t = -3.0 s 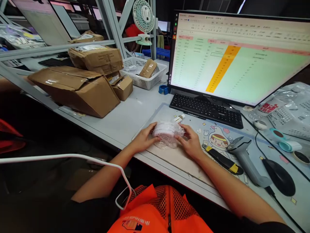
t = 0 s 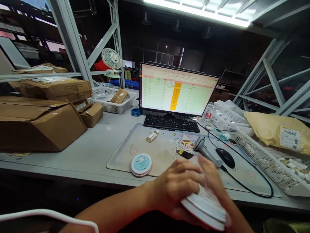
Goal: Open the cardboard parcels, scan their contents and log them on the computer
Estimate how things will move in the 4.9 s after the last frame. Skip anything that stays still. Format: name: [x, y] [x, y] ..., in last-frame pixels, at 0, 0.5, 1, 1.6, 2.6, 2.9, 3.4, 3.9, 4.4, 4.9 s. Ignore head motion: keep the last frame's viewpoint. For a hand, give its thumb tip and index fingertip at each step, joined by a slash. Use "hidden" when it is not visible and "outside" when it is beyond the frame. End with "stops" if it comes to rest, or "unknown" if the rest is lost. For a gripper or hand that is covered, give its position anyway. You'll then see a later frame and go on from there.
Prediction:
round white tin with blue label: [141, 164] [141, 164] [141, 164] [141, 164] [141, 164] [145, 163] [125, 148] stops
round white tin with blue label: [204, 206] [159, 135] [160, 141] [160, 145] [144, 157] [143, 157] [125, 140] stops
small bottle with white cap: [153, 136] [153, 136] [153, 136] [153, 136] [153, 136] [153, 136] [157, 133] [160, 129] [159, 139] [154, 133]
grey barcode scanner: [206, 151] [206, 151] [206, 151] [186, 148] [188, 141] [188, 141] [186, 140] [186, 139] [177, 147] [185, 141]
left hand: [202, 228]/[200, 198] [160, 129]/[158, 132] [160, 140]/[162, 132] [164, 147]/[164, 136] [146, 152]/[146, 148] [146, 169]/[147, 150] [160, 138]/[155, 135] [165, 129]/[160, 127] [163, 131]/[157, 135] [160, 129]/[153, 131]

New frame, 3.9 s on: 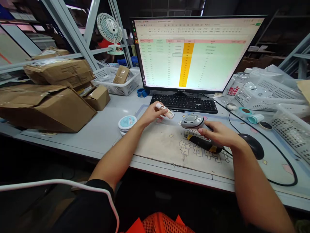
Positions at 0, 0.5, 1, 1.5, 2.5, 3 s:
small bottle with white cap: [165, 111] [165, 121] [160, 115] [159, 117] [156, 117] [156, 117]
grey barcode scanner: [195, 123] [183, 132] [195, 123] [201, 128] stops
left hand: [169, 110]/[163, 108] [168, 112]/[162, 116] [164, 110]/[157, 112] [166, 112]/[156, 111] [206, 108]/[203, 103] [207, 115]/[209, 105]
right hand: [197, 129]/[198, 131] [185, 140]/[186, 139] [195, 129]/[200, 123] [245, 143]/[246, 133] [248, 143]/[245, 135] [248, 143]/[246, 135]

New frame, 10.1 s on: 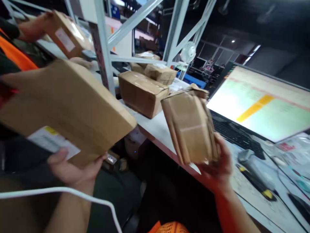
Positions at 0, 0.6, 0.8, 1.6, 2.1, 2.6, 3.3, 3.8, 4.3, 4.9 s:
grey barcode scanner: [254, 167] [266, 169] [261, 166] outside [282, 172] [288, 182] stops
black and yellow utility knife: [256, 182] [256, 182] [256, 182] [256, 182] [256, 182] [256, 182] [256, 182] [259, 177] [252, 171] [245, 160]
flat cardboard box with white label: hidden [242, 144] [249, 148] [244, 149] [227, 148] [213, 144] [214, 144] [223, 146] [218, 155] [218, 157]
crumpled taped cardboard parcel: [190, 126] [204, 135] stops
right hand: [191, 155]/[212, 134] [263, 168]/[262, 161] [262, 175]/[264, 170] [293, 187]/[278, 173] [267, 174]/[267, 172] [269, 158]/[273, 157] [255, 155]/[256, 152] [263, 183]/[254, 171] [253, 170]/[245, 165] [239, 158]/[238, 160]

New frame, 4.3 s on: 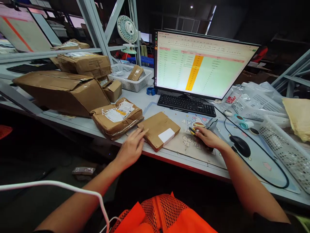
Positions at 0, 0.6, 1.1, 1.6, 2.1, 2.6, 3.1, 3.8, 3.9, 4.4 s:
black and yellow utility knife: [195, 132] [191, 125] [191, 129] [190, 132] [203, 142] [217, 142] [195, 138] [198, 151] [201, 143] [162, 126]
flat cardboard box with white label: [159, 130] [167, 131] [167, 132] [167, 132] [163, 128] [194, 151] [170, 139] [169, 136] [168, 136] [165, 142]
left hand: [145, 137]/[149, 127] [167, 122]/[166, 115] [168, 121]/[168, 116] [168, 122]/[168, 116] [154, 123]/[149, 117] [184, 179]/[188, 145] [166, 156]/[164, 136] [167, 153]/[164, 137] [166, 151]/[164, 141] [156, 149]/[158, 144]
right hand: [195, 131]/[191, 130] [186, 125]/[188, 127] [186, 129]/[188, 133] [186, 134]/[188, 139] [198, 141]/[198, 143] [208, 140]/[208, 144] [188, 138]/[191, 142] [193, 150]/[194, 150] [196, 144]/[196, 142] [153, 127]/[154, 128]

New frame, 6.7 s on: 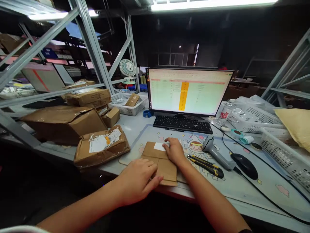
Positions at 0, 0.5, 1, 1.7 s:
flat cardboard box with white label: [160, 163] [159, 172] [161, 163] [159, 164]
left hand: [163, 176]/[156, 177] [163, 206]/[165, 177] [163, 207]/[166, 178] [156, 153]/[159, 144]
right hand: [164, 143]/[163, 141] [161, 154]/[162, 148] [167, 130]/[168, 130] [151, 169]/[153, 170]

